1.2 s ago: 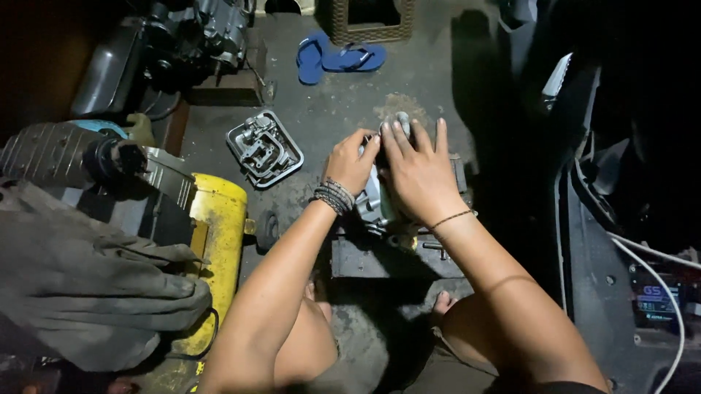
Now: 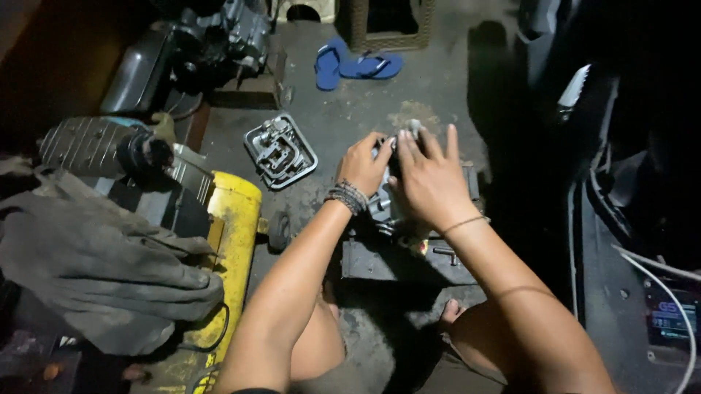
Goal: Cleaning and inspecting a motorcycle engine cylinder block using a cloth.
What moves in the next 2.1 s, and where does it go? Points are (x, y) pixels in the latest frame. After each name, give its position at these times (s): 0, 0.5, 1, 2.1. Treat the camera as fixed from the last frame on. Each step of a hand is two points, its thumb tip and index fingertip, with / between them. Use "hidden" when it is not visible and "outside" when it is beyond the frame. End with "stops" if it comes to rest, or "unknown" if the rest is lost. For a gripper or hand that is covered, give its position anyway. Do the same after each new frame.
right hand: (394, 183)/(401, 135) (389, 185)/(403, 138) (389, 184)/(406, 136) (408, 194)/(410, 149)

